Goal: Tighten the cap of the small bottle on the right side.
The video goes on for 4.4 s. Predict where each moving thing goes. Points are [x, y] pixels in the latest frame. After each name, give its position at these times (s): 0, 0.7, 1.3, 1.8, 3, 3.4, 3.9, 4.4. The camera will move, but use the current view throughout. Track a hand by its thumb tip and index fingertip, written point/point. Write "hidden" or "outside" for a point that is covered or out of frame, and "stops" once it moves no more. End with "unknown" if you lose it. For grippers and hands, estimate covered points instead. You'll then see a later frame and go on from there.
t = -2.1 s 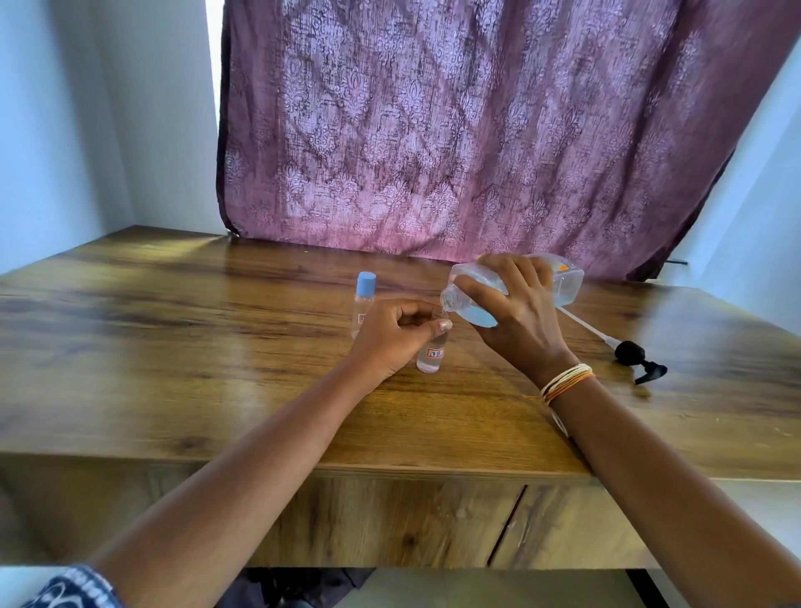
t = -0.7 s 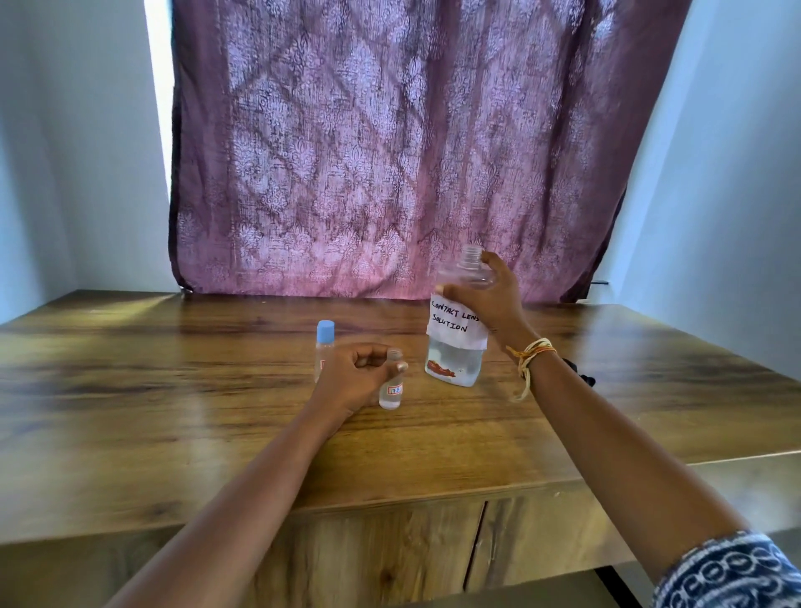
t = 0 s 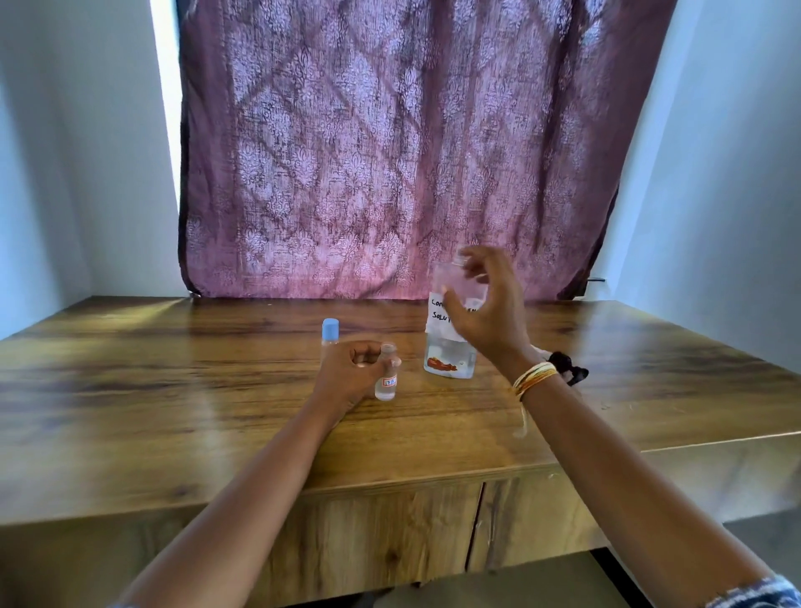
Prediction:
small blue cap: hidden hidden [409, 327] [391, 335] [389, 344] stops
right hand: [450, 287]/[463, 256] [383, 365]/[371, 363] [405, 330]/[399, 321] [395, 337]/[392, 323] [394, 345]/[394, 310] [393, 348]/[394, 312] [392, 352]/[393, 312] [396, 353]/[394, 312]

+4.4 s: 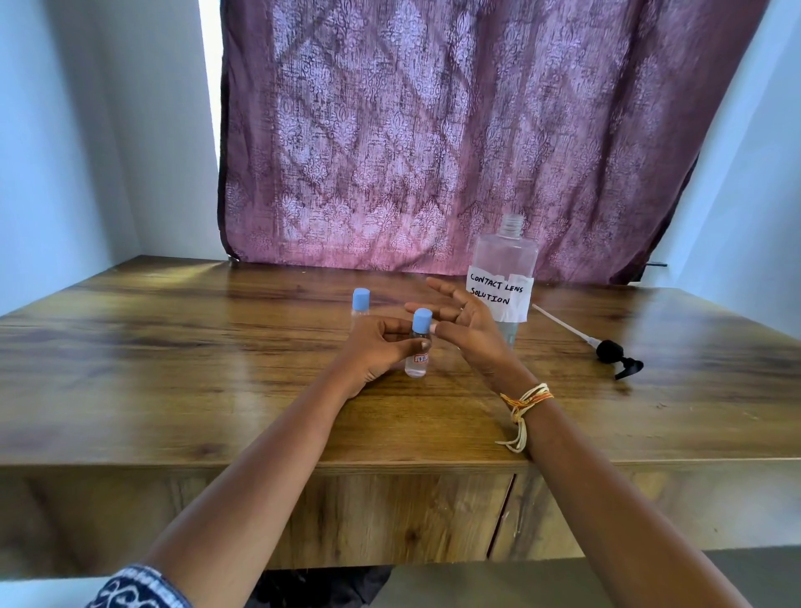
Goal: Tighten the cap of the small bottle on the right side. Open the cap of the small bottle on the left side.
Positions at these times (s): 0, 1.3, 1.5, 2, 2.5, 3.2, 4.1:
small clear bottle: [418, 351] [418, 348] [418, 344] [417, 326] [418, 323] stops
small clear bottle: [357, 318] [357, 318] [357, 318] [357, 318] [357, 330] [358, 334] [360, 339]
small blue cap: [422, 321] [422, 319] [420, 315] [420, 299] stops
left hand: [431, 343]/[427, 330] [426, 341]/[422, 324] [424, 338]/[418, 322] [403, 335]/[408, 337] [359, 324]/[346, 334] [368, 333]/[368, 329] [376, 345]/[362, 338]
right hand: [428, 329]/[428, 285] [415, 370]/[418, 332] [409, 361]/[413, 336] [409, 345]/[416, 330] [404, 333]/[407, 313] [339, 307]/[350, 298] [356, 319]/[355, 289]

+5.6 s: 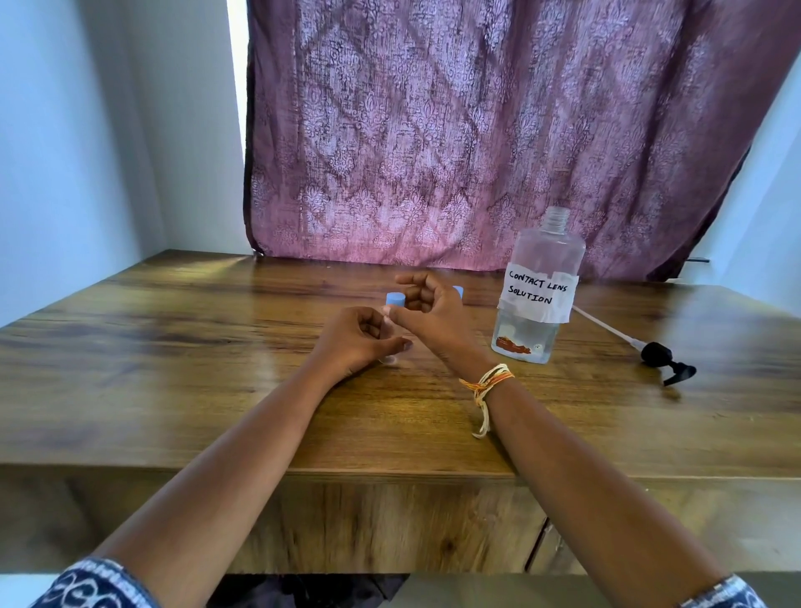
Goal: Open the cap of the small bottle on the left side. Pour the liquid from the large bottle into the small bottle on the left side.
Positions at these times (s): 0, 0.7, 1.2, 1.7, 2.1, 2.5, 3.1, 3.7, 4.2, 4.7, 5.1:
large clear labeled solution bottle: [538, 291] [538, 291] [538, 291] [538, 291] [538, 291] [538, 291] [538, 291] [529, 298] [537, 313] [528, 323] [536, 315]
small clear bottle: [392, 337] [384, 330] [366, 312] [369, 315] [382, 321] [420, 341] [438, 342] [439, 345] [446, 351] [450, 355] [452, 358]
small blue cap: [396, 301] [408, 290] [386, 318] stops
left hand: [410, 344]/[389, 338] [401, 338]/[381, 331] [373, 323]/[361, 317] [376, 334]/[365, 319] [394, 348]/[380, 332] [432, 362]/[420, 342] [457, 352]/[435, 328] [447, 338]/[444, 326] [456, 339]/[457, 330] stops
right hand: [388, 312]/[397, 285] [405, 299]/[411, 286] [391, 323]/[381, 298] [391, 334]/[394, 298] [426, 361]/[415, 347] [503, 329]/[499, 326] [530, 264]/[587, 244] [499, 278]/[538, 244] [489, 317]/[504, 280] [481, 332]/[486, 297] [482, 318]/[492, 288]

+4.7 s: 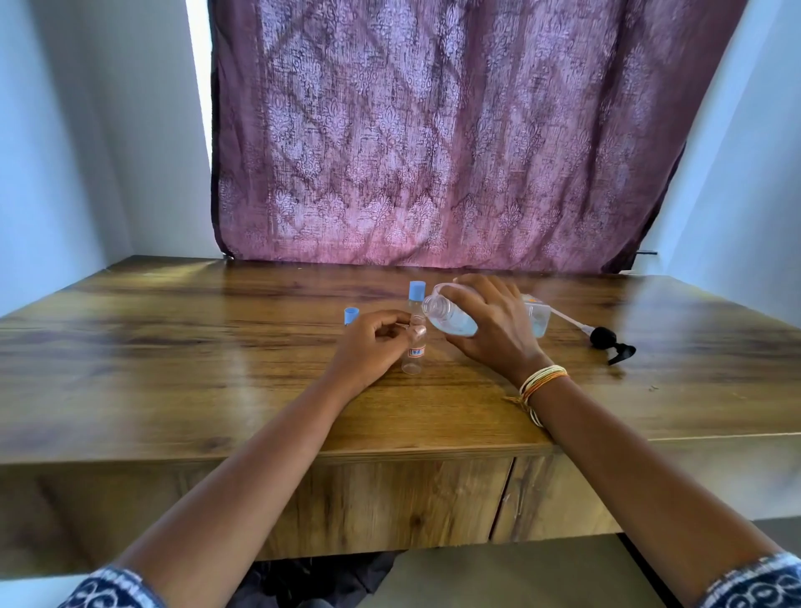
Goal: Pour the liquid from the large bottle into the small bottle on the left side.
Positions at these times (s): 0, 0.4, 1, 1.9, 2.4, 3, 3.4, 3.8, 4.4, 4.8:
large clear labeled solution bottle: [486, 312] [491, 305] [492, 301] [492, 298] [496, 294] stops
right hand: [443, 322]/[445, 290] [442, 309]/[450, 281] [441, 310]/[447, 281] [451, 308]/[444, 282] [461, 304]/[445, 280] stops

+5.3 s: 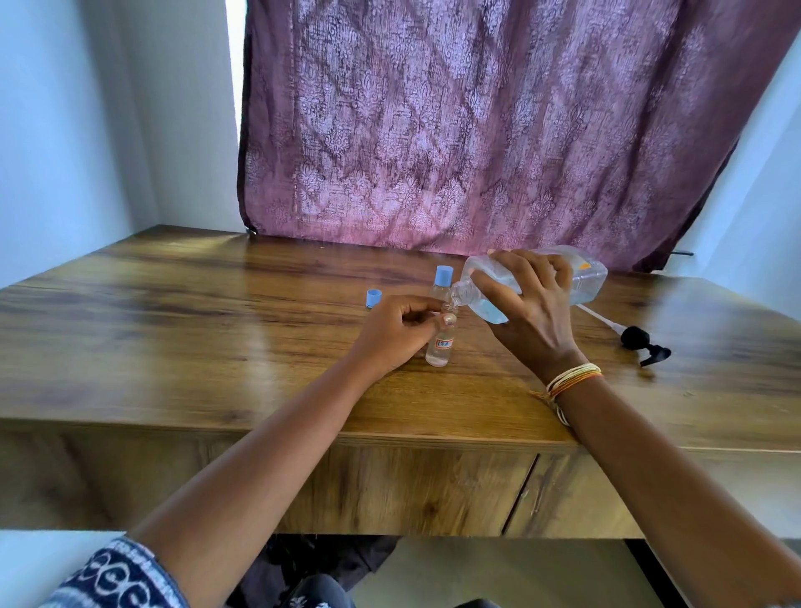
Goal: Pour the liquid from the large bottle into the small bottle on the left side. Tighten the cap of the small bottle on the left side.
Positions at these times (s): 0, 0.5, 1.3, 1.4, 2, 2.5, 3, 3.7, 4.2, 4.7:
large clear labeled solution bottle: [532, 282] [532, 283] [528, 284] [529, 285] [515, 274] [502, 273] [507, 267] stops
small clear bottle: [442, 338] [442, 338] [442, 338] [442, 338] [442, 339] [441, 338] [442, 339] [427, 331] [396, 320] [393, 318]
left hand: [453, 318]/[457, 310] [451, 318]/[455, 307] [451, 317]/[455, 307] [452, 317]/[456, 307] [451, 319]/[456, 305] [450, 320]/[453, 308] [453, 325]/[453, 310] [437, 329]/[437, 305] [411, 316]/[412, 296] [409, 319]/[405, 302]
right hand: [492, 288]/[478, 267] [490, 288]/[478, 268] [489, 291]/[478, 269] [485, 293]/[478, 270] [473, 274]/[502, 233] [486, 241]/[513, 214] [495, 244]/[510, 213] [488, 298]/[487, 289] [416, 287]/[397, 276] [387, 295]/[366, 291]

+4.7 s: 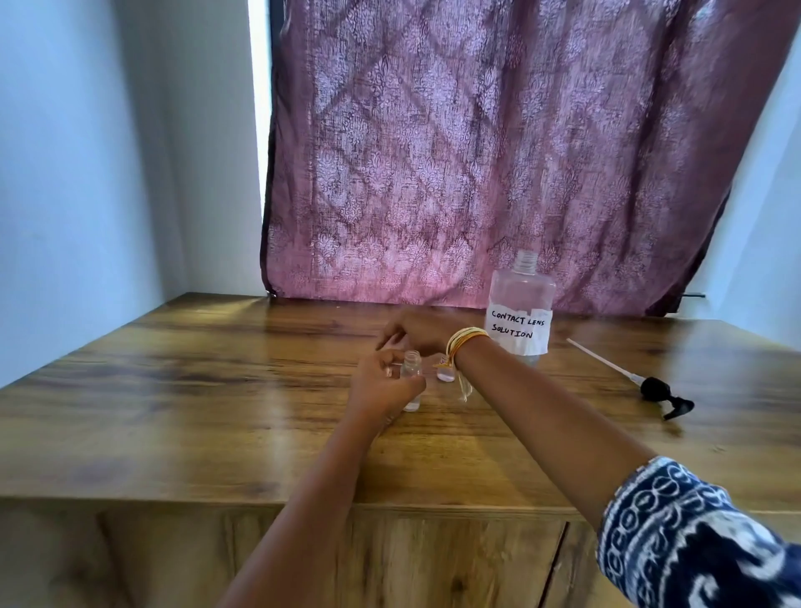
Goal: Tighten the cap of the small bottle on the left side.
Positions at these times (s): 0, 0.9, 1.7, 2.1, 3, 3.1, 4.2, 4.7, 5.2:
small clear bottle: [411, 381] [413, 383] [423, 388] [430, 390] stops
small blue cap: hidden [424, 324] [426, 347] [434, 355] stops
left hand: [426, 381]/[421, 364] [427, 379]/[424, 362] [439, 376]/[436, 368] [444, 384]/[443, 372] stops
right hand: [403, 355]/[383, 352] [419, 335]/[422, 320] [418, 356]/[418, 339] [434, 359]/[423, 338] [430, 369]/[435, 333] [422, 369]/[435, 331] [427, 364]/[442, 319] [421, 370]/[438, 325] [425, 368]/[436, 324]

